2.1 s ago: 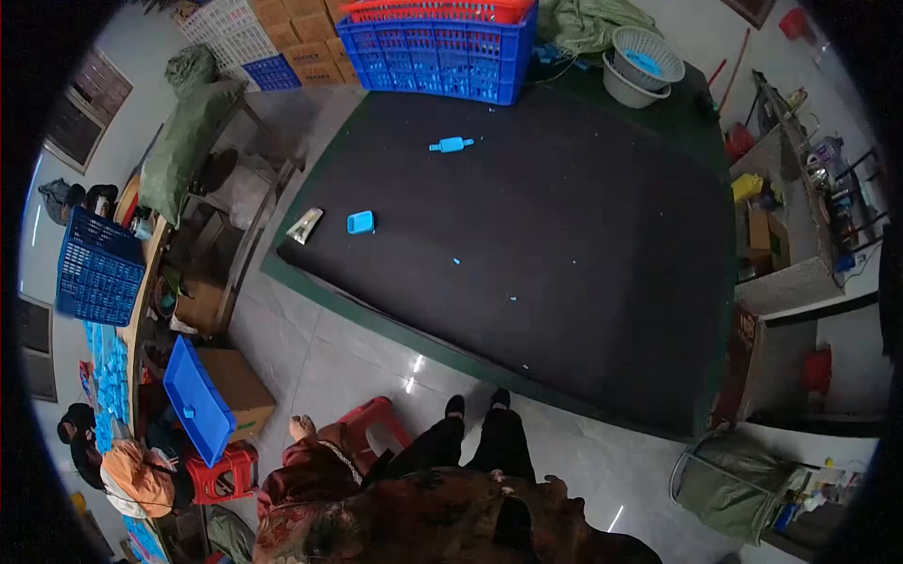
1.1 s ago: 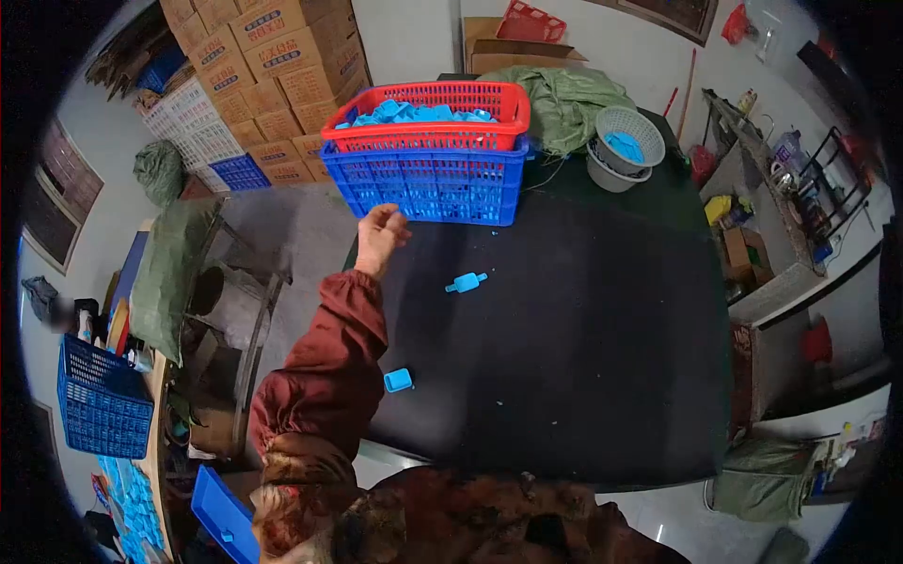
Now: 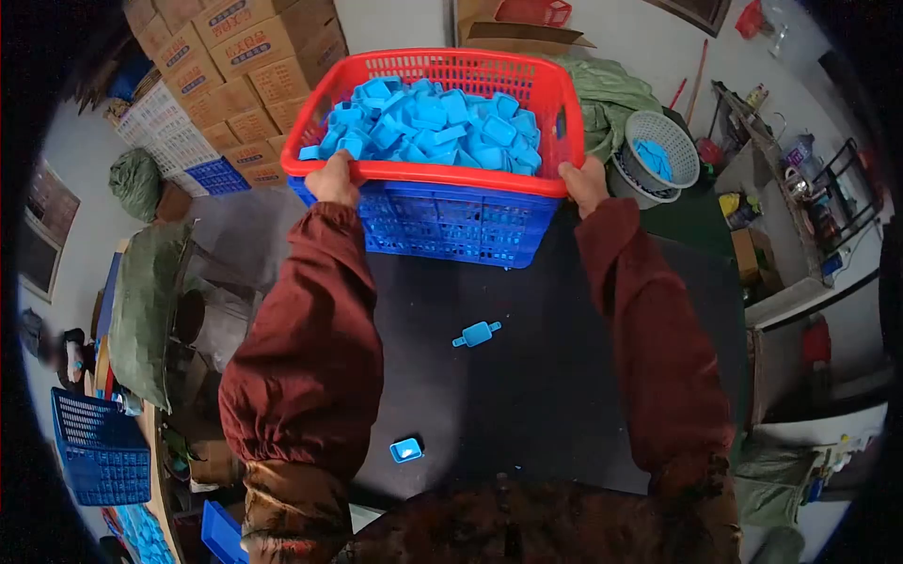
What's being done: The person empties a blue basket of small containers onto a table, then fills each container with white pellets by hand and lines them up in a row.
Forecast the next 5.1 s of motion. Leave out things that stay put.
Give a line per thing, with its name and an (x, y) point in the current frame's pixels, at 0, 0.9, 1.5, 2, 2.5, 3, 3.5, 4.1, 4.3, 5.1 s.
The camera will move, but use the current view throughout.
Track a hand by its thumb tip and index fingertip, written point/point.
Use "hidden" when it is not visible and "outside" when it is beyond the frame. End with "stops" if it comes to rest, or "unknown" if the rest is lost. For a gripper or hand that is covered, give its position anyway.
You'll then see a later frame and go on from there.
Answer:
red plastic basket of blue parts: (435, 124) (732, 307) (735, 312) (729, 253) stops
large blue plastic basket: (444, 219) (444, 219) (444, 219) (444, 219) (457, 170) (459, 228) (471, 234) (457, 173) (451, 171) (480, 183)
blue plastic lid with tabs: (477, 334) (477, 334) (477, 334) (477, 334) (477, 334) (477, 334) (480, 347) (677, 249) (693, 170) hidden
translucent bowl of white pellets: hidden (470, 177) (470, 177) (470, 177) (470, 177) (470, 177) (470, 177) (470, 177) (470, 177) (518, 182)
left hand: (345, 147)/(335, 150) (693, 277)/(690, 269) (719, 259)/(716, 257) (587, 219)/(591, 186) (494, 218)/(477, 202) (489, 223)/(469, 205) (452, 236)/(437, 219) (490, 221)/(476, 207) (485, 222)/(475, 208) (562, 251)/(559, 243)
right hand: (560, 161)/(557, 163) (775, 431)/(781, 421) (741, 396)/(741, 395) (712, 293)/(709, 294) (703, 297)/(695, 303) (561, 331)/(559, 316) (489, 360)/(489, 343) (673, 253)/(671, 253) (692, 174)/(696, 176) (688, 282)/(684, 270)

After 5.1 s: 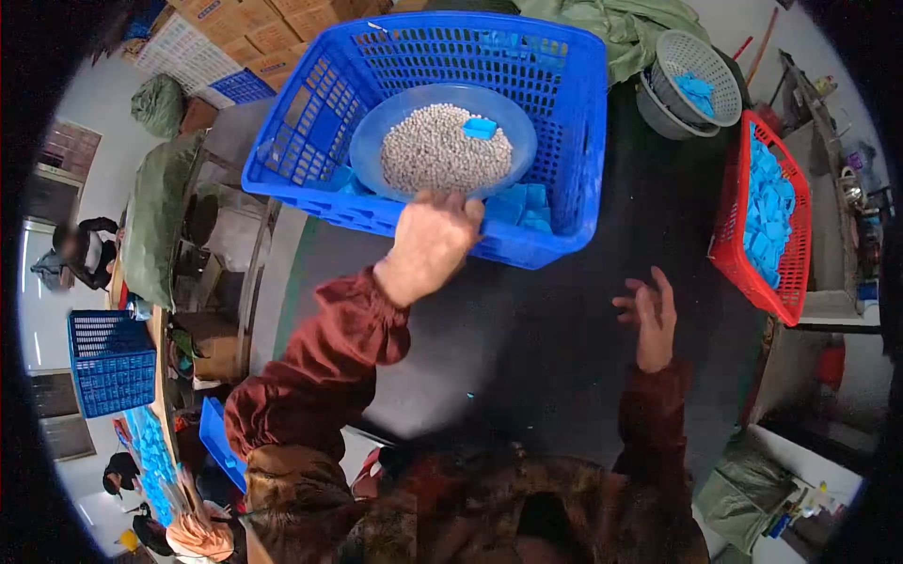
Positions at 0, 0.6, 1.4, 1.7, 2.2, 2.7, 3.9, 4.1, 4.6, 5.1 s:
large blue plastic basket: (430, 134) (429, 146) (392, 115) (392, 115) (392, 115) (381, 172) (383, 175) (392, 182) (393, 256) (372, 242)
translucent bowl of white pellets: (443, 144) (425, 119) (461, 177) (411, 149) (374, 133) (680, 166) (531, 354) stops
left hand: (470, 229)/(462, 222) (471, 249)/(468, 235) (234, 163)/(234, 161) (216, 195)/(225, 194) (228, 237)/(244, 237) (287, 214)/(311, 221) (282, 212)/(299, 210) (285, 232)/(301, 221) (309, 308)/(310, 283) (304, 306)/(310, 284)
right hand: (644, 288)/(652, 268) (620, 86)/(639, 63) (551, 179)/(556, 178) (479, 164)/(476, 166) (471, 170)/(470, 167) (713, 296)/(704, 287) (565, 214)/(576, 204) (528, 217)/(530, 198) (518, 330)/(534, 303) (427, 272)/(436, 250)

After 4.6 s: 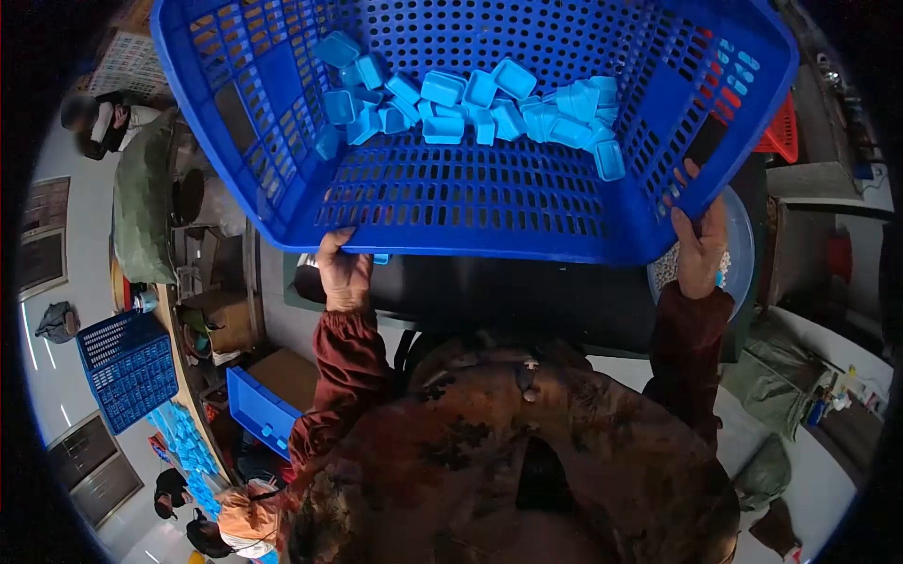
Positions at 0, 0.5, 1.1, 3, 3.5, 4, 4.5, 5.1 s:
large blue plastic basket: (473, 120) (439, 99) (434, 82) (487, 45) (491, 44) (488, 52) (489, 57) (481, 50)
translucent bowl of white pellets: (717, 254) (717, 254) (717, 254) (697, 272) (731, 272) (710, 270) (726, 277) (726, 277)
small blue container: outside outside outside outside outside outside (713, 316) (732, 313)
stack of small blue containers: (576, 102) (576, 102) (477, 64) (615, 153) stops
left hand: (344, 231)/(336, 195) (335, 229)/(336, 197) (335, 230)/(335, 197) (319, 217)/(328, 189) (314, 214)/(322, 193) (306, 211)/(313, 188) (317, 216)/(320, 184) (313, 212)/(317, 176)
right hand: (681, 208)/(700, 169) (579, 115)/(593, 76) (486, 53)/(466, 51) (657, 350)/(672, 331) (699, 351)/(710, 328) (682, 342)/(693, 319) (694, 323)/(718, 316) (775, 360)/(765, 336)

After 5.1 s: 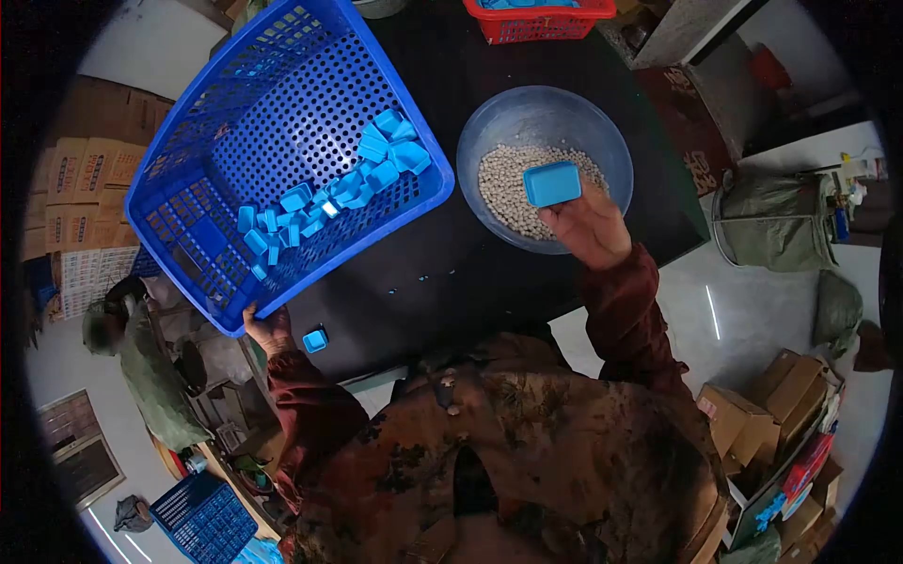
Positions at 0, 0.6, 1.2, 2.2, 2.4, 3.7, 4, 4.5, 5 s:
large blue plastic basket: (286, 162) (288, 172) (279, 170) (302, 126) (300, 136) (290, 44) (226, 98) (191, 174) (250, 159)
small blue container: (552, 183) (551, 221) hidden hidden hidden (561, 233) stops
left hand: (253, 303)/(250, 283) (254, 303)/(252, 287) (258, 306)/(253, 290) (260, 227)/(215, 223) (264, 262)/(232, 257) (222, 267)/(199, 258) (205, 275)/(182, 268) (208, 302)/(201, 287) (188, 191)/(209, 181)
right hand: (593, 176)/(560, 169) (548, 233)/(554, 227) (410, 128)/(413, 103) (498, 67)/(462, 91) (497, 52)/(461, 83) (508, 15)/(485, 8) outside (416, 27)/(404, 26) (543, 252)/(536, 242)

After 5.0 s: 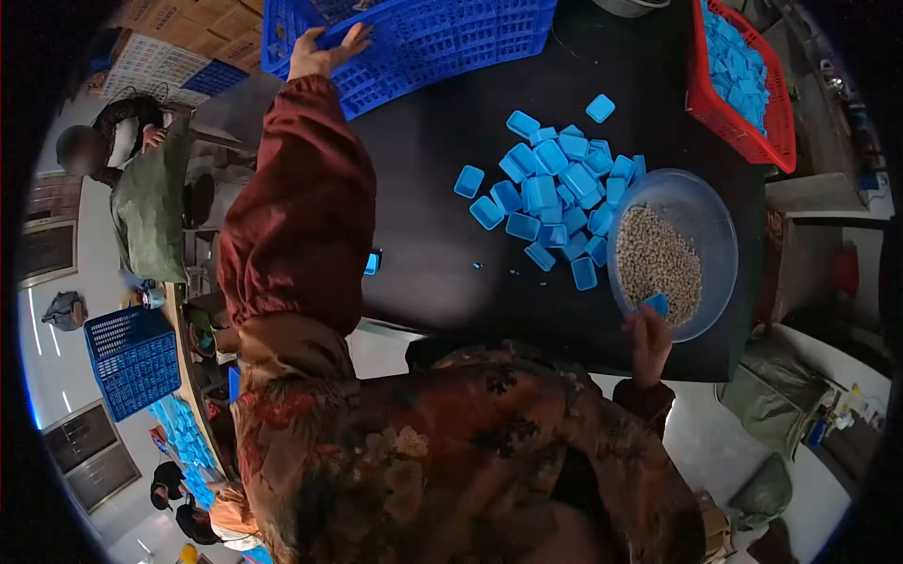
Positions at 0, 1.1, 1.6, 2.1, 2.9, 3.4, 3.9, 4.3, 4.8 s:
large blue plastic basket: (409, 42) (437, 75) stops
translucent bowl of white pellets: (672, 255) (667, 260) (659, 264) (671, 268) (662, 270) (643, 267) stops
small blue container: (371, 262) (406, 240) (470, 236) (647, 251) (641, 320) (644, 285) (653, 292) (652, 281) (606, 250)
left hand: (324, 30)/(350, 36) (375, 240)/(407, 226) (441, 227)/(478, 218) (647, 228)/(659, 244) (642, 332)/(647, 302) (645, 291)/(654, 286) (645, 308)/(656, 282) (645, 298)/(652, 273) (604, 270)/(594, 245)
right hand: (640, 321)/(639, 308) (618, 308)/(623, 292) (610, 331)/(612, 318) (636, 340)/(645, 323) (674, 327)/(680, 307) (641, 280)/(651, 271) (698, 256)/(686, 267) (698, 251)/(689, 264) (684, 252)/(678, 259)

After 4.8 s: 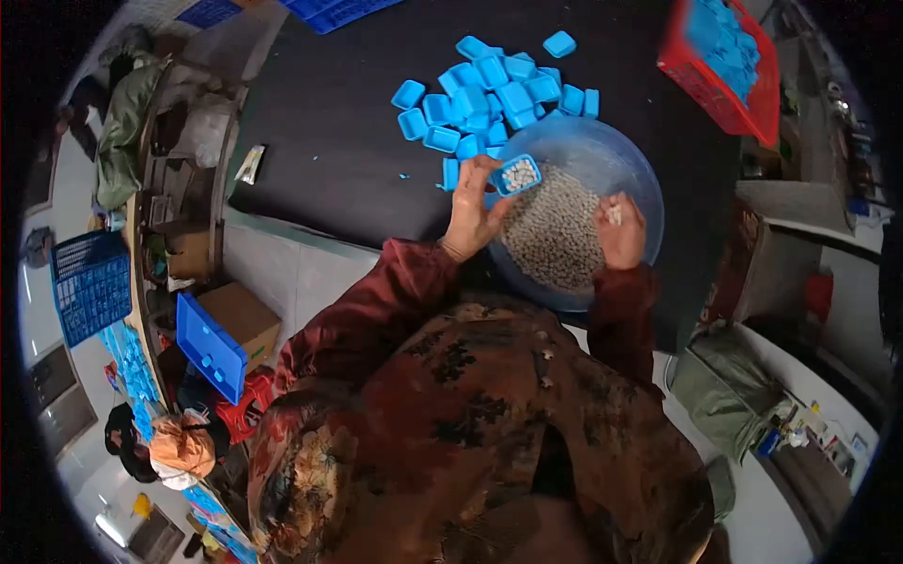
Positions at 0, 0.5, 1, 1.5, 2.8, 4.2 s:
small blue container: (516, 175) (281, 170) stops
whitish squeeze tube: (251, 164) (251, 164) (250, 158) (214, 201) (216, 211) hidden
left hand: (510, 196)/(497, 165) (291, 180)/(271, 176) (248, 166)/(236, 157) (220, 204)/(225, 208) (277, 198)/(266, 192) (541, 229)/(546, 192)
right hand: (619, 198)/(610, 205) (549, 231)/(568, 219) (551, 228)/(564, 224) (552, 224)/(565, 221) (549, 220)/(562, 216) (629, 188)/(623, 205)

